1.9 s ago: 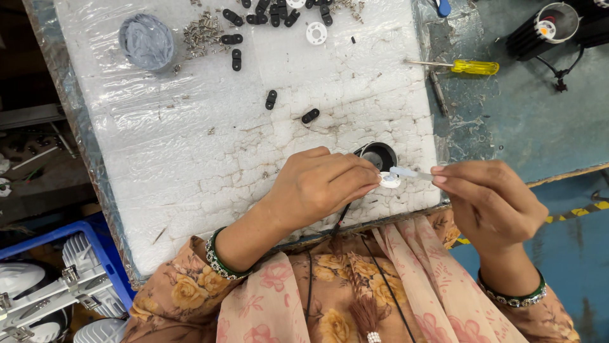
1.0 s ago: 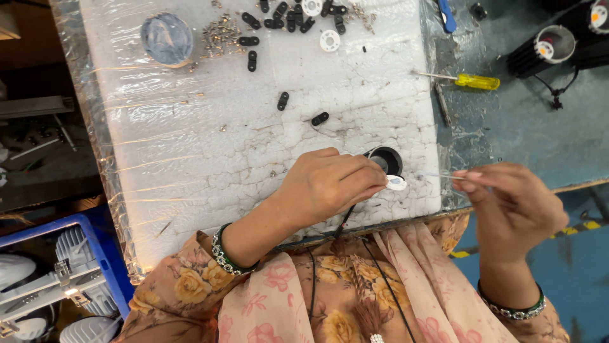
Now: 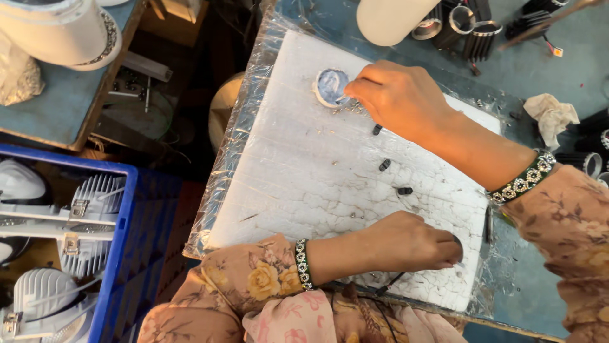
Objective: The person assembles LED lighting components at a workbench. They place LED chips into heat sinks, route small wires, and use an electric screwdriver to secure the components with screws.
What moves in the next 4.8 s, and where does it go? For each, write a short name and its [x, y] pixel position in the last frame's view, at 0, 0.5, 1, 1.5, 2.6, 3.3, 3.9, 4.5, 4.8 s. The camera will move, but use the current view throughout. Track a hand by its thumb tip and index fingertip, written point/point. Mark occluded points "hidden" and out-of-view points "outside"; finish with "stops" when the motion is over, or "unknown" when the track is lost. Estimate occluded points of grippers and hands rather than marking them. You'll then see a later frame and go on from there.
white round LED chip: [466, 264] [468, 264] [471, 263] [476, 263] [479, 263] [476, 259] [480, 256] [476, 242] [474, 246]
crumpled off-white cloth: [550, 116] [550, 116] [550, 116] [550, 116] [550, 116] [585, 167] [542, 204] [552, 198] [552, 198]
left hand: [448, 268]/[447, 259] [453, 270]/[452, 259] [457, 262]/[457, 255] [458, 262]/[460, 255] [462, 262]/[466, 256] [461, 260]/[462, 251] [465, 255]/[470, 248] [463, 245]/[462, 234] [461, 250]/[459, 238]
right hand: [356, 96]/[351, 92] [440, 144]/[439, 117] [469, 270]/[482, 257] [483, 267]/[482, 254] [572, 119]/[599, 90] [588, 179]/[594, 180] [565, 200]/[573, 201] [528, 231]/[550, 229] [486, 263]/[518, 257]

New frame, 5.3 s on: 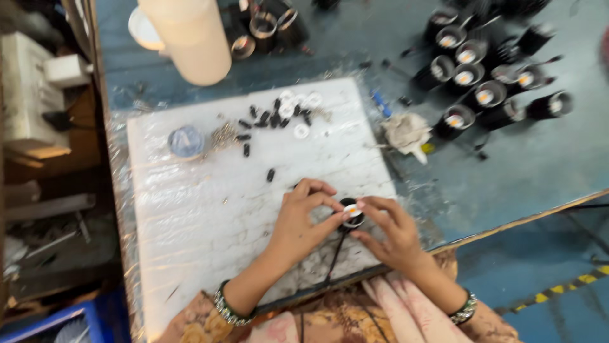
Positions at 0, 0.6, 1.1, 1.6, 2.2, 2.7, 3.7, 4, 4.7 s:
white round LED chip: [353, 211] [348, 208] [348, 211] [347, 216] [350, 220] [347, 223] [349, 224] [347, 224] [348, 229]
black finned heat sink with cable: [350, 213] [345, 213] [346, 218] [346, 221] [348, 224] [345, 224] [347, 228] stops
left hand: [344, 220]/[337, 211] [343, 219]/[334, 199] [347, 245]/[342, 208] [346, 251]/[342, 215] [342, 249]/[347, 222] [337, 251]/[343, 227] [330, 242]/[339, 236] [327, 242]/[337, 236] [336, 249]/[343, 232]
right hand: [352, 232]/[361, 203] [346, 232]/[355, 201] [346, 235]/[356, 203] [344, 237]/[352, 208] [347, 241]/[352, 212] [347, 242]/[362, 206] [346, 243]/[351, 206] [342, 243]/[358, 216] [374, 266]/[386, 249]

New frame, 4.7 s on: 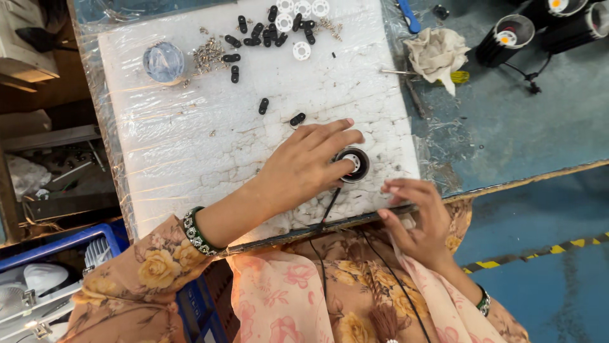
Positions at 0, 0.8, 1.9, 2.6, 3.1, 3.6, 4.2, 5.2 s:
white round LED chip: [351, 163] [347, 151] hidden hidden hidden hidden [354, 193] [355, 190]
black finned heat sink with cable: [351, 165] [346, 152] [361, 170] [342, 173] [343, 184] [351, 187] [351, 193] [358, 193]
left hand: [337, 184]/[344, 166] [343, 180]/[342, 157] [350, 191]/[349, 166] [337, 169]/[327, 173] [338, 172]/[329, 179] [346, 182]/[336, 186] [368, 214]/[347, 194] [341, 215]/[350, 190]
right hand: [380, 205]/[395, 188] [367, 227]/[370, 212] [370, 210]/[365, 201] [355, 205]/[359, 214] [353, 219]/[362, 221] [360, 216]/[361, 223] [366, 223]/[369, 197] [368, 206]/[359, 173]

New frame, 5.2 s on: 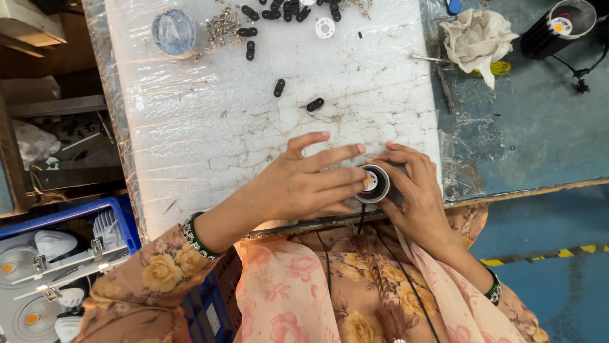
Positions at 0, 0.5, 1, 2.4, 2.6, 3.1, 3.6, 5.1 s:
left hand: [351, 207]/[364, 181] [350, 199]/[356, 204] [350, 201]/[357, 205] [347, 194]/[352, 191] [347, 201]/[346, 173] [361, 206]/[359, 160] [343, 208]/[355, 165] [340, 192]/[351, 187]
right hand: [380, 197]/[374, 162] [382, 196]/[375, 163] [381, 194]/[374, 162] [370, 204]/[369, 172] [371, 205]/[370, 173] [372, 203]/[388, 172] [368, 194]/[388, 170] [364, 202]/[364, 172]

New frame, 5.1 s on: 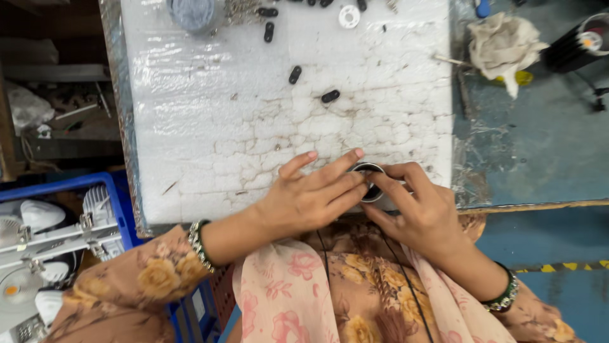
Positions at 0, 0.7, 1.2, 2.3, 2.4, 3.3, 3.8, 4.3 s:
white round LED chip: hidden [379, 167] [358, 162] hidden hidden hidden hidden hidden
black finned heat sink with cable: [369, 184] [385, 170] [365, 168] [362, 171] [361, 172] [361, 168] [364, 166] [365, 165]
left hand: [348, 192]/[360, 188] [358, 182]/[364, 178] [346, 178]/[359, 170] [340, 188]/[346, 183] [340, 189]/[346, 184] [346, 185]/[350, 180] [346, 182]/[352, 179] [347, 180]/[353, 177]
right hand: [370, 204]/[375, 174] [371, 190]/[386, 143] [355, 185]/[366, 145] outside outside outside outside outside

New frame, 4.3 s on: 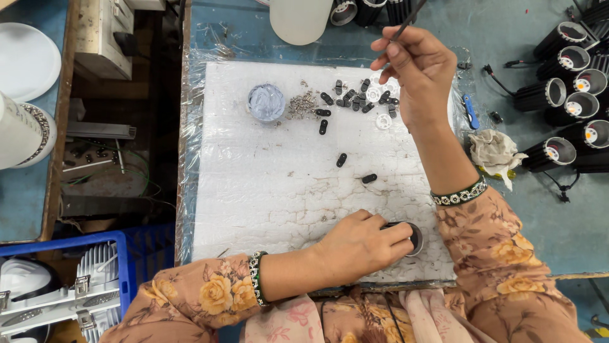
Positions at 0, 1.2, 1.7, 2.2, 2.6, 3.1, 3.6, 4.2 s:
electric screwdriver with long bit: [410, 18] [395, 15] [389, 13] [422, 24] [423, 20] [414, 0] [396, 6] [418, 54]
right hand: [391, 46]/[388, 32] [382, 61]/[379, 46] [376, 38]/[375, 13] [392, 59]/[386, 45] [401, 76]/[398, 68] [412, 10]/[412, 0] [381, 31]/[382, 19] [390, 90]/[389, 72]

